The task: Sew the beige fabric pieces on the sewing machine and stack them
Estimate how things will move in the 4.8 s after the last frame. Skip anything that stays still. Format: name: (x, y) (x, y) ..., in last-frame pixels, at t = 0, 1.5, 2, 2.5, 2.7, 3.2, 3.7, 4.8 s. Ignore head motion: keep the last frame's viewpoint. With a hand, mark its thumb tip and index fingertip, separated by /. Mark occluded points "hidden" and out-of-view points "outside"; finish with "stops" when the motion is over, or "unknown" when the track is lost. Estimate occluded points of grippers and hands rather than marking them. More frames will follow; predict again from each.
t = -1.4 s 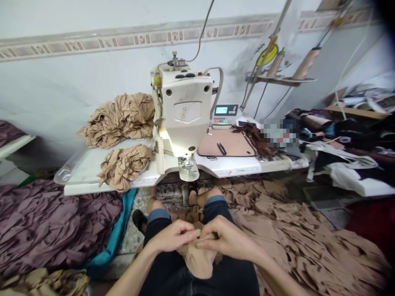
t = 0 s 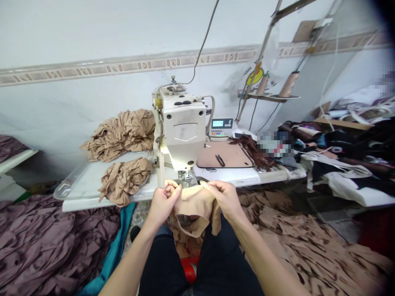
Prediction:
beige fabric piece: (196, 209) (202, 214) (207, 219) hidden hidden hidden hidden hidden
beige fabric piece: hidden hidden hidden (93, 175) (124, 205) (174, 226) (195, 271) (189, 221)
left hand: (182, 187)/(178, 190) (171, 208)/(171, 202) (100, 189)/(100, 183) (81, 170)/(83, 171) (128, 192)/(130, 196) (170, 219)/(170, 217) (191, 244)/(188, 254) (180, 193)/(183, 202)
right hand: (203, 183)/(205, 191) (220, 208)/(219, 221) (226, 220)/(226, 224) (217, 232)/(220, 236) (173, 248)/(174, 247) (167, 261)/(171, 237) (199, 233)/(203, 239) (200, 189)/(202, 196)

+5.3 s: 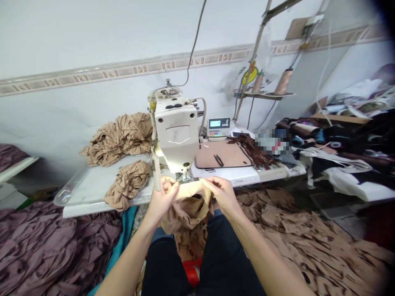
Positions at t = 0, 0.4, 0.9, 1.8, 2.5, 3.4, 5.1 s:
beige fabric piece: (188, 205) (189, 203) (173, 210) (204, 270) (194, 233) (193, 204) hidden
left hand: (180, 183)/(174, 185) (181, 178)/(174, 182) (161, 196)/(160, 203) (206, 254)/(200, 265) (179, 220)/(186, 220) (181, 183)/(175, 183) (108, 191)/(108, 191)
right hand: (201, 179)/(203, 186) (202, 179)/(204, 187) (192, 207)/(186, 212) (204, 258)/(210, 266) (202, 218)/(200, 224) (201, 181)/(203, 188) (230, 227)/(232, 231)

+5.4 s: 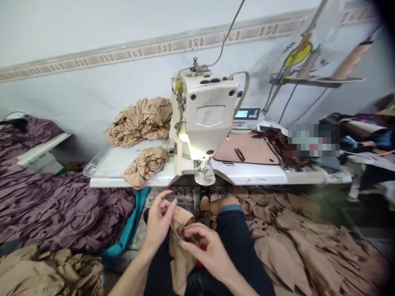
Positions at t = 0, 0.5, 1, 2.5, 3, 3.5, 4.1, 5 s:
beige fabric piece: (181, 245) (198, 239) (205, 230) (210, 190) (190, 196) (202, 207) (219, 268) (213, 210)
left hand: (177, 200)/(174, 196) (193, 231)/(190, 237) (196, 220)/(198, 212) (202, 165)/(193, 167) (179, 183)/(175, 190) (192, 201)/(190, 210) (218, 243)/(208, 260) (195, 189)/(199, 194)
right hand: (183, 241)/(185, 236) (200, 228)/(202, 236) (213, 216)/(216, 223) (223, 167)/(222, 173) (217, 198)/(209, 204) (203, 198)/(203, 206) (217, 263)/(227, 267) (218, 185)/(217, 191)

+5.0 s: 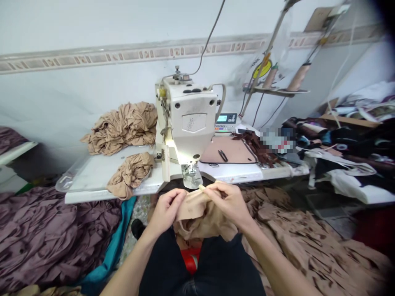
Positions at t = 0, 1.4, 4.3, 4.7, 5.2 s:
beige fabric piece: (202, 214) (210, 211) hidden hidden hidden
beige fabric piece: hidden hidden (144, 176) (181, 256) (196, 230)
left hand: (184, 194)/(189, 199) (144, 185)/(146, 183) (159, 190)/(156, 196) (183, 230)/(182, 235) (192, 217)/(189, 225)
right hand: (205, 188)/(205, 195) (225, 204)/(223, 216) (201, 234)/(205, 239) (181, 234)/(185, 238) (200, 216)/(206, 219)

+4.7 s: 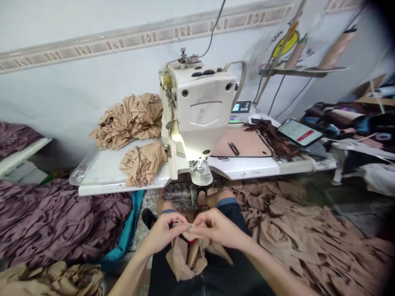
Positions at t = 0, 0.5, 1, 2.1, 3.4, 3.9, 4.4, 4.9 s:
beige fabric piece: (190, 252) (206, 227) (204, 223) (207, 197) (195, 198) (217, 257) (211, 232) (208, 219)
left hand: (192, 226)/(191, 231) (202, 214)/(199, 221) (194, 205)/(199, 205) (195, 170)/(189, 171) (184, 190)/(184, 199) (216, 250)/(213, 235) (200, 219)/(202, 213) (196, 205)/(201, 209)
right hand: (190, 231)/(194, 234) (210, 215)/(216, 217) (217, 203)/(219, 213) (219, 169)/(221, 177) (203, 192)/(205, 207) (216, 244)/(232, 257) (214, 213)/(215, 223) (216, 202)/(214, 211)

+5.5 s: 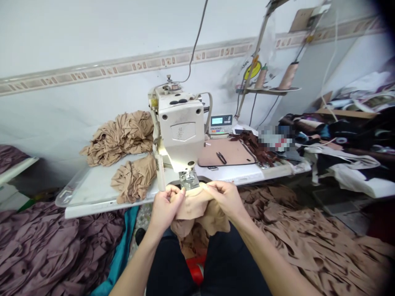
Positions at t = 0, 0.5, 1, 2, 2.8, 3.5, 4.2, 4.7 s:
beige fabric piece: (199, 210) (199, 200) (204, 216) hidden hidden hidden hidden hidden
beige fabric piece: hidden hidden hidden (182, 215) (191, 249) (192, 250) (205, 271) (193, 237)
left hand: (184, 190)/(181, 198) (185, 178)/(179, 179) (166, 200)/(168, 198) (193, 237)/(194, 242) (176, 240)/(170, 249) (179, 236)/(186, 227) (205, 273)/(202, 270) (186, 224)/(190, 215)
right hand: (202, 185)/(203, 193) (204, 175)/(206, 183) (221, 214)/(225, 227) (248, 228)/(249, 230) (198, 222)/(206, 233) (191, 261)/(199, 258) (197, 253)/(205, 262) (200, 215)/(205, 223)

